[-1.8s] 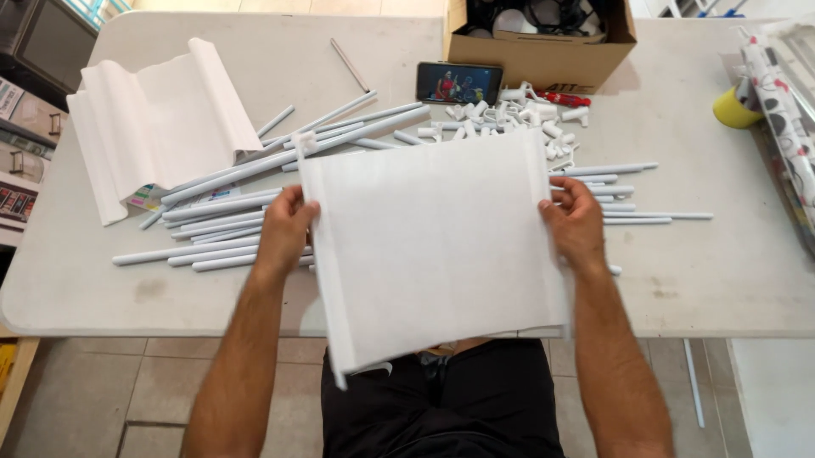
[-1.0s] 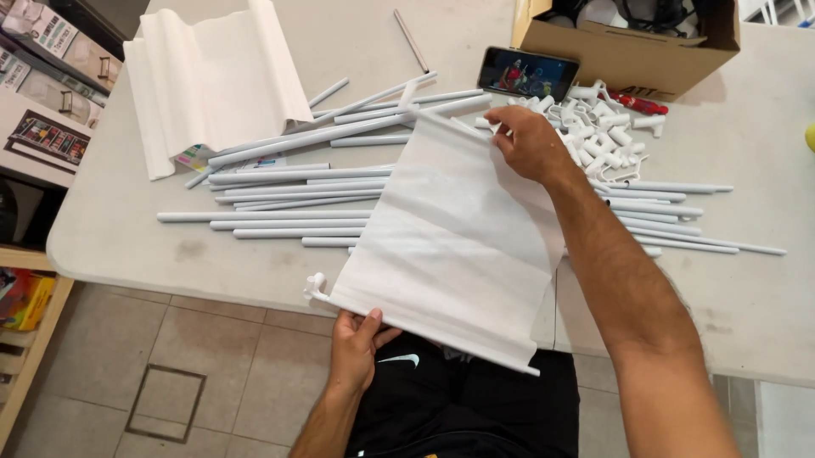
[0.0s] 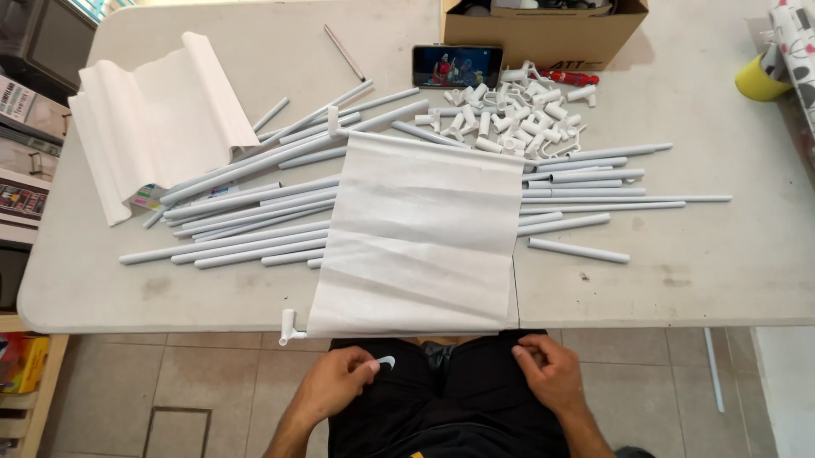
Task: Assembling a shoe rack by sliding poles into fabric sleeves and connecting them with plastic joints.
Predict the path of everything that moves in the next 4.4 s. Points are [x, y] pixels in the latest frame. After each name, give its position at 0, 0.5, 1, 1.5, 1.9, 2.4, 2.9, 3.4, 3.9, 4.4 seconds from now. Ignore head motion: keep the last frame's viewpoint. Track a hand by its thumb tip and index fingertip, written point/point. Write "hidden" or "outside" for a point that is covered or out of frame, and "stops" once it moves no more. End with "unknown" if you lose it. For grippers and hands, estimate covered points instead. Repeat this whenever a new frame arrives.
white plastic corner connector: [423, 120] [423, 120] hidden hidden hidden [456, 388] [525, 366] [554, 351] [534, 355] [535, 349]
left hand: [374, 364]/[373, 376] [416, 137]/[418, 134] [436, 117]/[437, 117] [440, 103]/[440, 106] [410, 155]/[416, 154] [445, 387]/[457, 382] [442, 337]/[443, 331] [431, 351]/[437, 344] [435, 338]/[439, 334] [434, 336]/[439, 333]
right hand: [518, 348]/[519, 343] [511, 339]/[513, 340] [511, 339]/[514, 340] [512, 339]/[515, 342] [512, 345]/[514, 351] [432, 395]/[428, 372] [535, 350]/[509, 347] [569, 342]/[540, 332] [533, 349]/[522, 339] [533, 344]/[525, 339]

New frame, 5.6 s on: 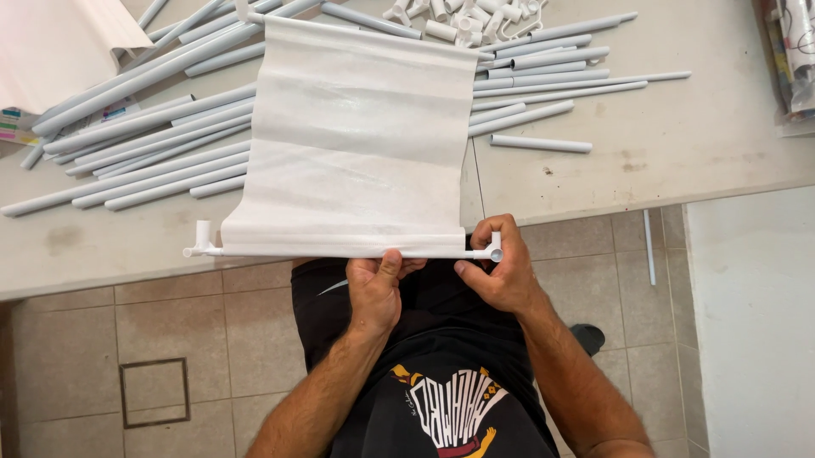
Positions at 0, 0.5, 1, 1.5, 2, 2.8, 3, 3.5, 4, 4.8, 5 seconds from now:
white fabric shelf panel with side poles: [354, 140] [353, 140] [366, 181] [371, 173] [371, 173] [375, 181] [376, 185] [375, 183] stops
white plastic corner connector: [493, 249] [483, 252] [498, 268] stops
white plastic corner connector: hidden hidden hidden hidden hidden [534, 77] [541, 123] [546, 121] [530, 93] [522, 69] [535, 70]
left hand: [394, 248]/[397, 239] [393, 248]/[396, 238] [422, 289]/[438, 281] [424, 316]/[433, 308] [431, 284]/[441, 274] [412, 84]/[415, 63] [403, 77]/[410, 61] [400, 66]/[409, 59] [414, 59]/[414, 61] [422, 74]/[426, 67] [427, 72]/[427, 64]
right hand: [456, 260]/[483, 240] [455, 258]/[475, 244] [476, 285]/[485, 267] [511, 251]/[508, 222] [470, 0]/outside [542, 68]/[541, 54] [538, 125]/[540, 96] [565, 108]/[539, 101] [539, 100]/[534, 73] [514, 62]/[508, 72] [515, 68]/[514, 61]

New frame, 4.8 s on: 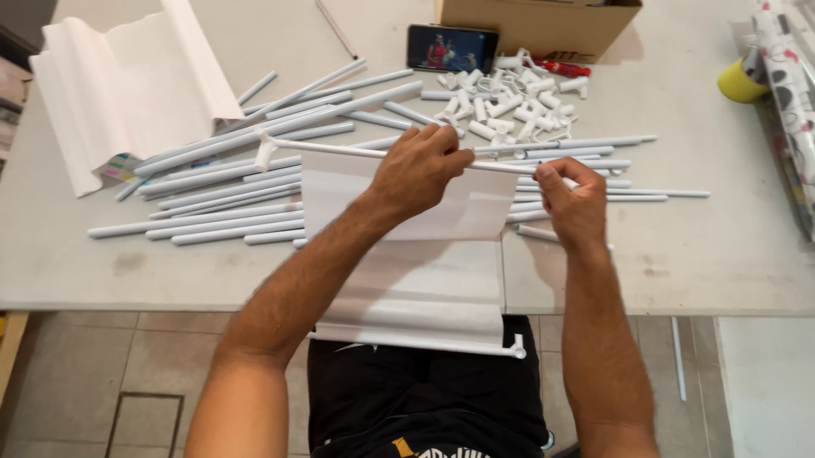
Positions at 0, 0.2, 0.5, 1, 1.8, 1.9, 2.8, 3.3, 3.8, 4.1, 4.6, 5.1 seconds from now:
white fabric shelf panel with side poles: [407, 252] [407, 247] [412, 251] [409, 254] [411, 256] [412, 256] [418, 263] [417, 262] [410, 258] [409, 258] [405, 266] [408, 296]
white plastic corner connector: [516, 349] [516, 347] [516, 348] [519, 351] [518, 350] [519, 350] [519, 363] [519, 361] [521, 352] [522, 345] [516, 335] [511, 331]
white plastic corner connector: [550, 173] [562, 175] [557, 172] [564, 171] [568, 170] [567, 170] [579, 173] [573, 175] [576, 192] [571, 196] [549, 213] [560, 275]
left hand: [462, 167]/[466, 163] [467, 166]/[467, 161] [457, 160]/[462, 165] [464, 159]/[466, 167] [461, 167]/[462, 173] [461, 167]/[462, 173] [463, 172]/[465, 174] [463, 173]/[466, 176] [457, 180]/[464, 185] [457, 182]/[462, 188] [449, 196]/[458, 198] [415, 246]/[439, 242]
right hand: [544, 167]/[537, 174] [544, 171]/[544, 166] [544, 168]/[545, 168] [560, 166]/[560, 155] [558, 166]/[561, 157] [557, 166]/[560, 157] [570, 167]/[573, 159] [562, 170]/[566, 159] [552, 186]/[556, 180] [542, 190]/[549, 184] [518, 220]/[537, 185] [499, 338]/[515, 301]

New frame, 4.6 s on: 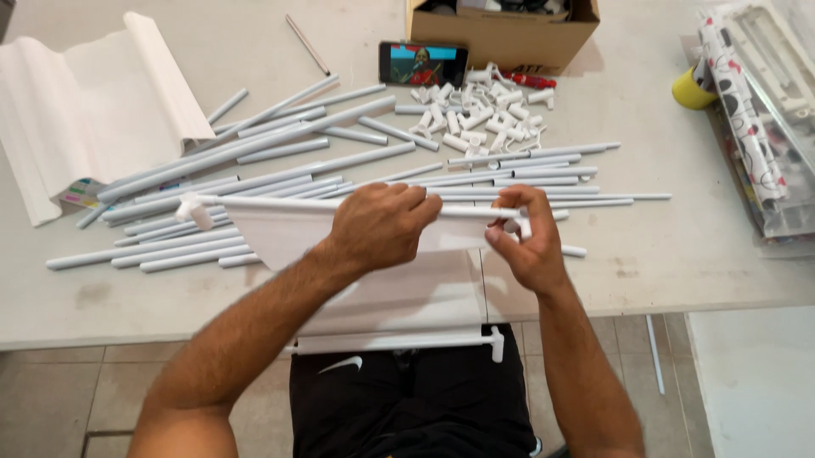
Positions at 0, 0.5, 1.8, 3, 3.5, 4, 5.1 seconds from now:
white fabric shelf panel with side poles: [382, 280] [385, 316] [317, 221] [399, 335] [395, 334] stops
white plastic corner connector: [495, 342] [491, 342] [548, 195] [516, 231] [511, 229] stops
white plastic corner connector: [520, 221] [531, 284] hidden [295, 209] stops
thin white metal pole: [534, 153] [534, 153] [534, 153] [534, 153] [534, 153] [530, 157] [475, 109]
left hand: [422, 209]/[431, 211] [389, 263]/[412, 257] [160, 83]/[156, 87] [293, 270]/[289, 264] stops
right hand: [490, 230]/[507, 195] [480, 346]/[493, 308] [458, 281]/[454, 272] [501, 328]/[513, 316] [512, 271]/[526, 266] [475, 167]/[478, 156] [471, 117]/[472, 114]

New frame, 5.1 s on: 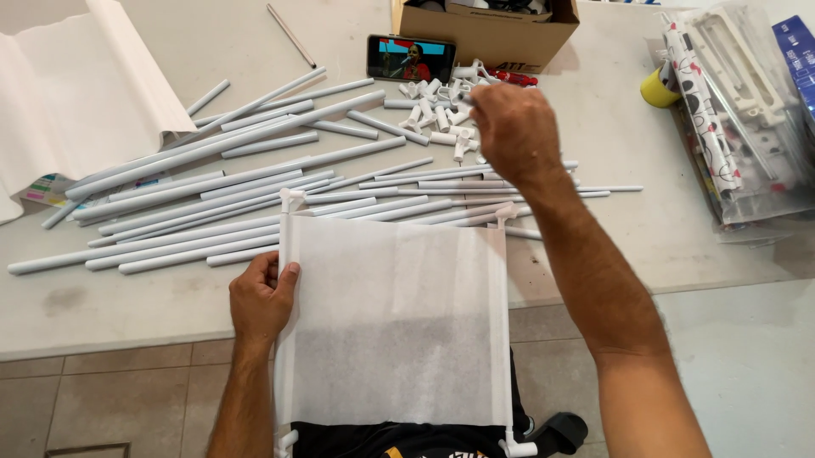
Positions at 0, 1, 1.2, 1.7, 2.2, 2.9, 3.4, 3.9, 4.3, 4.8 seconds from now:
white plastic corner connector: [504, 212] [503, 216] [504, 217] [503, 215] [500, 218] [497, 214] [490, 211] [485, 212] [480, 209] [469, 206]
thin white metal pole: [474, 99] [514, 74] [502, 82] [519, 91] [486, 78] [416, 192] [414, 203] [415, 211] [411, 228] [406, 203]
short white tube: hidden hidden hidden [514, 133] [501, 143] stops
left hand: [292, 266]/[287, 262] [292, 268]/[288, 263] [292, 269]/[288, 265] [294, 268]/[288, 265] [290, 266]/[284, 250] [297, 201]/[296, 184] [295, 194]/[292, 186] [283, 179]/[297, 181] [271, 179]/[289, 178] [276, 190]/[299, 189]
right hand: [472, 106]/[473, 103] [510, 86]/[515, 80] [495, 93]/[504, 87] [497, 84]/[517, 82] [500, 107]/[489, 82] [357, 196]/[350, 191] [341, 197]/[333, 192] [337, 201]/[334, 195] [329, 212]/[329, 205] [333, 207]/[324, 209]

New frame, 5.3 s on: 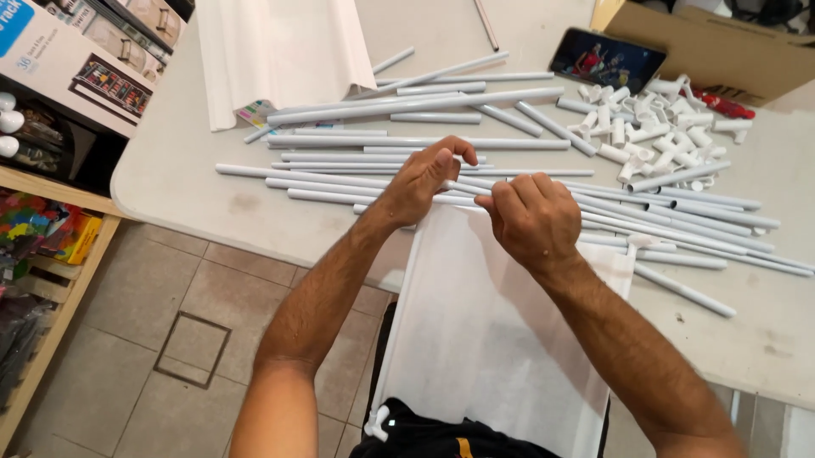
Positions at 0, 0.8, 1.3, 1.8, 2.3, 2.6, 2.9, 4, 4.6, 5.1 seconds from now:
white fabric shelf panel with side poles: [503, 331] [491, 328] [483, 330] [482, 329] [482, 327] [481, 331] [497, 337] [527, 365] [534, 373] [529, 372]
white plastic corner connector: [639, 242] [638, 247] [619, 242] [612, 238] [634, 243] [650, 246] [664, 249] [722, 285] [728, 292] [729, 275]
thin white metal pole: [573, 211] [530, 194] [521, 199] [518, 200] [514, 199] [520, 201] [541, 205] [589, 224] [597, 232] [602, 242]
left hand: [447, 149]/[476, 165] [439, 185]/[440, 170] [425, 187]/[425, 177] [427, 185]/[432, 175] [421, 186]/[430, 178] [424, 182]/[429, 181] [430, 183]/[433, 183] [459, 205]/[465, 203] [466, 206]/[459, 210] [509, 228]/[492, 224]
right hand: [485, 202]/[503, 197] [670, 240]/[692, 227] [628, 235]/[636, 233] [599, 240]/[614, 225] [597, 233]/[602, 232] [615, 233]/[623, 234] [680, 244]/[679, 240] [731, 274]/[717, 259] [756, 265]/[758, 240] [737, 256]/[716, 252]

